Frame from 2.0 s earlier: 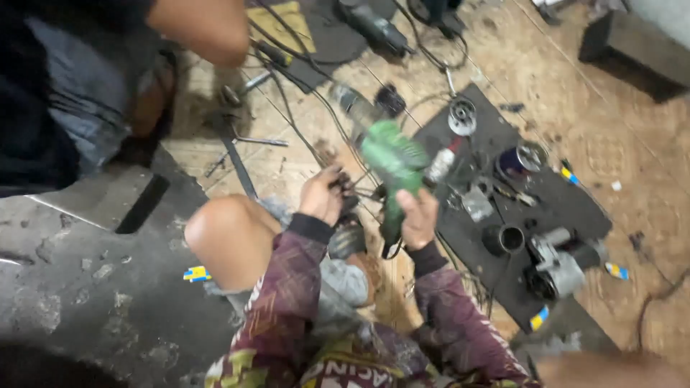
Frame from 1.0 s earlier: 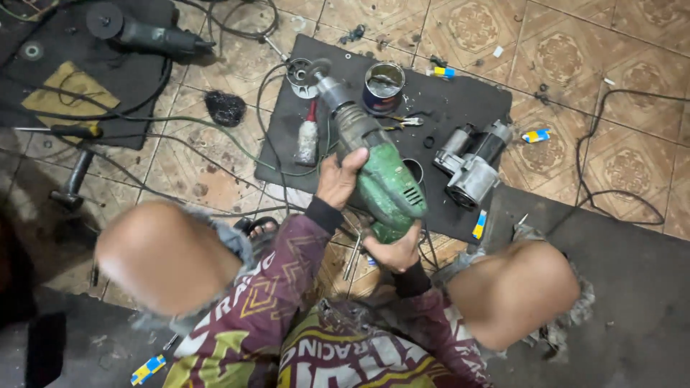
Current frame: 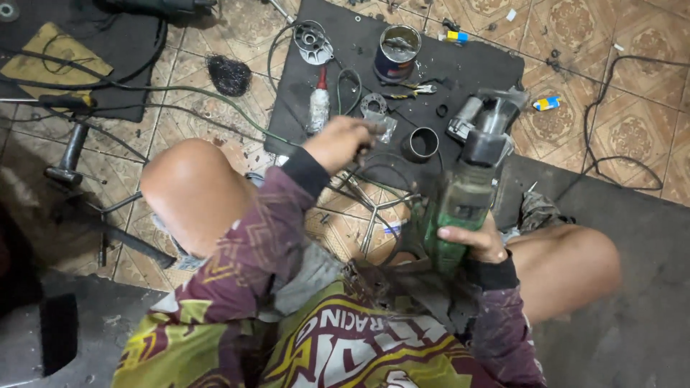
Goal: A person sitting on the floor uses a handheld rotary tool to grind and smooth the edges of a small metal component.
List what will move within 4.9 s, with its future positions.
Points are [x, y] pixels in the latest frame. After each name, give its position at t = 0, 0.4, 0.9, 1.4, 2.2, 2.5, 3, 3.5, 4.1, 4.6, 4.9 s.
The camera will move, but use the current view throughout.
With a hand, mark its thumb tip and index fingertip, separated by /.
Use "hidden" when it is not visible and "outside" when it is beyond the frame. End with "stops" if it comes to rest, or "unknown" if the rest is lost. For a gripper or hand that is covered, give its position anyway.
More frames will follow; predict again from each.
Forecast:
green electric drill with wire wheel: [466, 194] [442, 230] [428, 235] stops
small metal ring component: hidden [405, 161] [405, 166] [406, 171] stops
left hand: [376, 144]/[378, 149] [393, 156]/[400, 142] [395, 167]/[408, 149] [401, 173]/[405, 158] stops
right hand: [440, 239]/[445, 200] [417, 275]/[428, 229] [396, 272]/[425, 217] [391, 263]/[421, 207] [392, 263]/[422, 206] [395, 264]/[422, 207] [396, 262]/[424, 204] stops

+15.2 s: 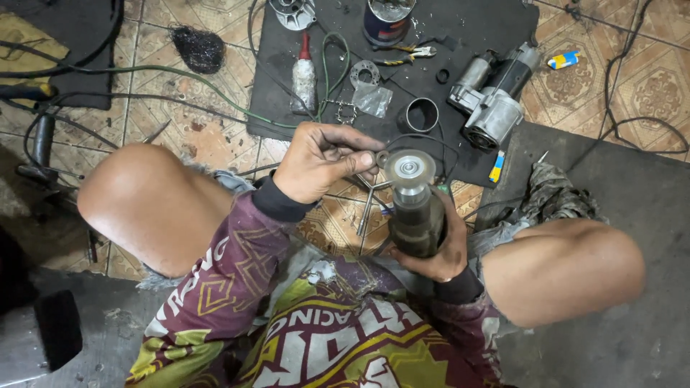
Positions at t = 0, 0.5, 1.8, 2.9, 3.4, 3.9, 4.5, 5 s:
green electric drill with wire wheel: [415, 214] [412, 213] [332, 177] [342, 196] [348, 199] [339, 200] [345, 210] [362, 220]
white bottle with red nozzle: [304, 80] [304, 80] [304, 80] [306, 64] [324, 77] hidden hidden hidden
left hand: [369, 157]/[373, 144] [368, 156]/[373, 143] [337, 184]/[356, 185] [339, 185]/[355, 183] [321, 181]/[334, 176] [312, 181]/[324, 173] [317, 190]/[335, 183] [338, 198]/[353, 189]
right hand: [385, 250]/[415, 187] [385, 252]/[416, 187] [357, 235]/[369, 160] [290, 85]/[326, 79] [310, 97]/[343, 86] outside [400, 131]/[410, 122] [426, 275]/[421, 267]

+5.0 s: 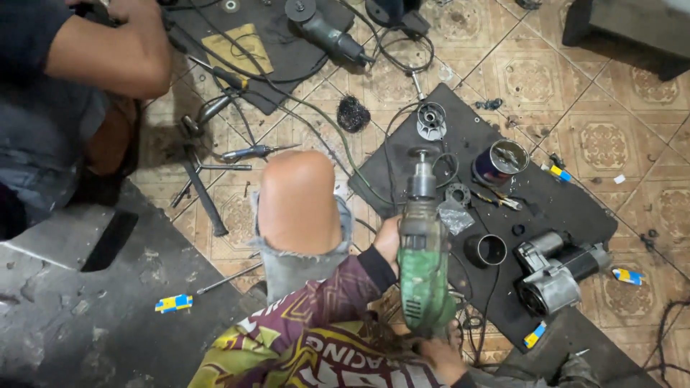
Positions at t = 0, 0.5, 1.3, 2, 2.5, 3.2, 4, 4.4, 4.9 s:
green electric drill with wire wheel: [423, 245] [443, 252] [421, 245] [458, 299] [450, 310] [442, 311] [437, 307] stops
left hand: [414, 218]/[429, 217] [445, 212]/[461, 220] [426, 216]/[434, 225] [441, 230]/[442, 236] [440, 237]/[446, 231] [438, 246]/[447, 237] [438, 243]/[442, 238] stops
right hand: [422, 354]/[420, 346] [422, 317]/[458, 283] [431, 300]/[441, 297] [416, 319]/[442, 289] [423, 340]/[453, 290] [408, 334]/[454, 288] [410, 330]/[449, 285] stops

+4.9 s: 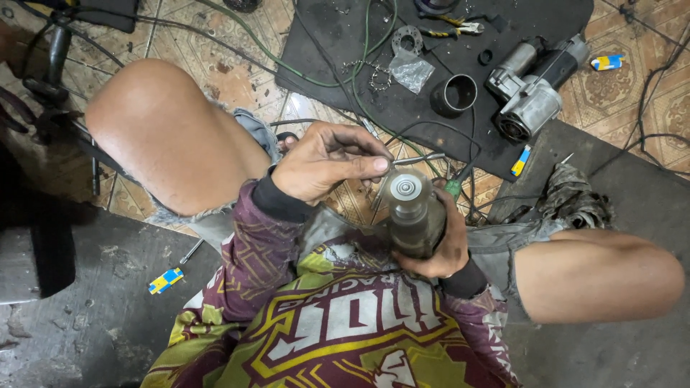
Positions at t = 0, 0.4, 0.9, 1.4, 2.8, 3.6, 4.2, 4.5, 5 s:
left hand: [381, 168]/[384, 155] [380, 163]/[384, 150] [382, 162]/[384, 149] [382, 149]/[384, 139] [383, 161]/[380, 148] stops

